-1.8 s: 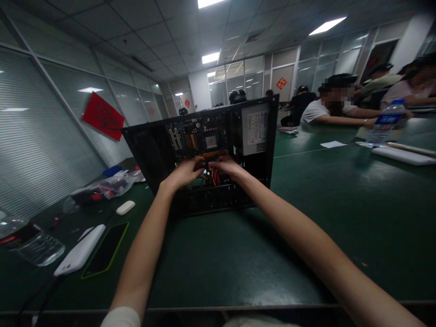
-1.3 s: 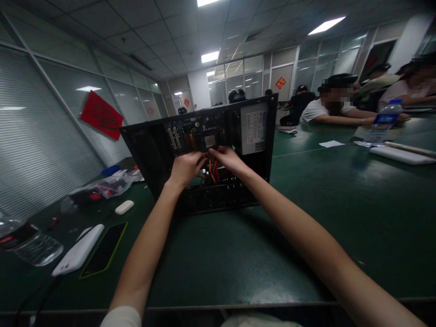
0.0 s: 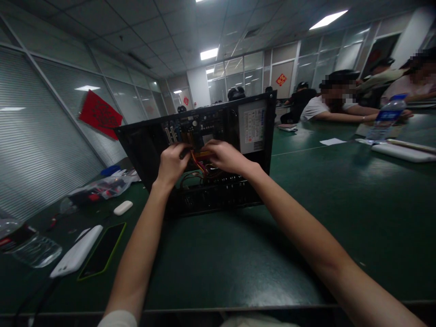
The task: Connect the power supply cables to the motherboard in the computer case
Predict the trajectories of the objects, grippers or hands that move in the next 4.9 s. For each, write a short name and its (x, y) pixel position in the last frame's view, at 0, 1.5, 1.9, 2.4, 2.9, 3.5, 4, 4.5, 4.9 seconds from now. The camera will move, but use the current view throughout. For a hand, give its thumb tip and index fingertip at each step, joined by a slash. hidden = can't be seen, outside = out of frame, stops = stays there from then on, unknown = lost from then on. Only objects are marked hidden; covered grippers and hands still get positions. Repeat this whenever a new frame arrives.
multicolored power supply cable bundle: (200, 163) (205, 161) (204, 165) (211, 171) (214, 177) (209, 175) stops
left hand: (189, 153)/(191, 149) (192, 149)/(194, 144) (193, 155)/(195, 151) (201, 165)/(201, 166) (206, 172)/(208, 172) (207, 167)/(208, 166) stops
right hand: (211, 157)/(197, 153) (210, 150)/(199, 150) (213, 154)/(209, 154) (223, 159)/(220, 160) (220, 168)/(218, 168) (214, 163)/(212, 163) (216, 165)/(214, 165) (215, 169)/(214, 167) (213, 167)/(211, 165)

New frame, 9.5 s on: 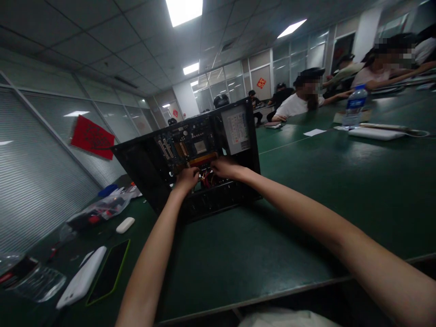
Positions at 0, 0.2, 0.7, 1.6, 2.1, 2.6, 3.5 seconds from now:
black open computer case: (194, 163) (194, 163) (194, 163) (193, 160) (193, 158) (208, 156) (283, 133)
multicolored power supply cable bundle: (207, 178) (208, 178) (209, 175) (221, 166) stops
left hand: (199, 174)/(201, 172) (200, 176)/(204, 175) (200, 178)/(202, 180) (193, 200)/(193, 191) (187, 199)/(178, 204) (203, 196)/(194, 198) (278, 173)/(266, 175)
right hand: (214, 169)/(214, 171) (213, 171)/(213, 172) (212, 170)/(212, 172) (224, 190)/(229, 184) (223, 188)/(229, 183) (238, 185)/(244, 181) (309, 148)/(314, 157)

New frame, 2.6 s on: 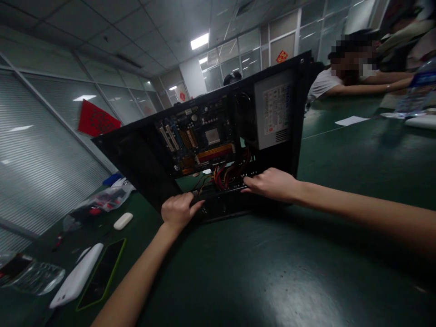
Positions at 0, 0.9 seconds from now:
black open computer case: (208, 153) (312, 124)
left hand: (201, 200)/(191, 200) (299, 179)/(282, 179)
right hand: (244, 190)/(251, 185) (347, 146)/(349, 156)

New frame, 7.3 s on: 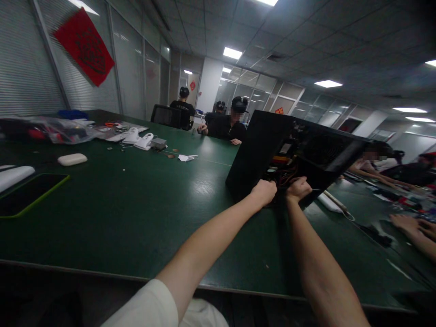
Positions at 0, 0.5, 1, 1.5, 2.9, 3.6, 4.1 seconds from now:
black open computer case: (286, 160) (283, 159) (272, 155) (237, 152) (167, 143) (162, 139) (162, 139)
multicolored power supply cable bundle: (285, 175) (285, 175) (285, 175) (285, 175) (285, 175) (174, 166) (173, 167)
left hand: (273, 190)/(270, 187) (267, 190)/(260, 185) (248, 187)/(239, 180) (202, 180)/(197, 175) (141, 167)/(132, 170) (141, 167)/(134, 172) (163, 162)/(163, 158)
right hand: (304, 178)/(290, 181) (298, 177)/(282, 179) (277, 174)/(268, 174) (226, 171)/(223, 178) (159, 184)/(161, 172) (185, 164)/(188, 160) (189, 161)/(193, 163)

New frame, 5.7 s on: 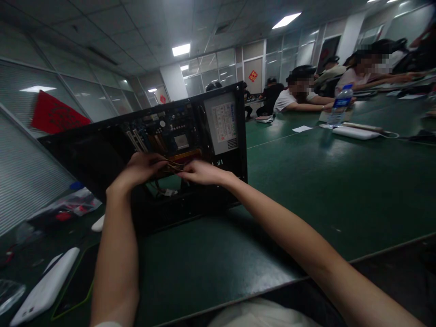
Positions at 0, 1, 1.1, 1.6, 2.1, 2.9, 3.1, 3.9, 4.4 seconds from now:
multicolored power supply cable bundle: (176, 166) (198, 142) (210, 147) (178, 191) (186, 193) (192, 176) (191, 174) (186, 185) (187, 184)
left hand: (167, 164)/(167, 166) (178, 185)/(183, 177) (177, 183)/(184, 169) (179, 202)/(191, 196) (185, 200)/(186, 190) (181, 187)/(183, 159) (177, 185)/(180, 167) (178, 184)/(180, 156) (176, 185)/(179, 158)
right hand: (178, 174)/(186, 184) (180, 129)/(181, 142) (181, 130)/(184, 142) (170, 167)/(175, 177) (185, 190)/(190, 189) (176, 165)/(190, 170) (178, 152)/(190, 164) (174, 171)/(185, 182) (180, 162)/(183, 171)

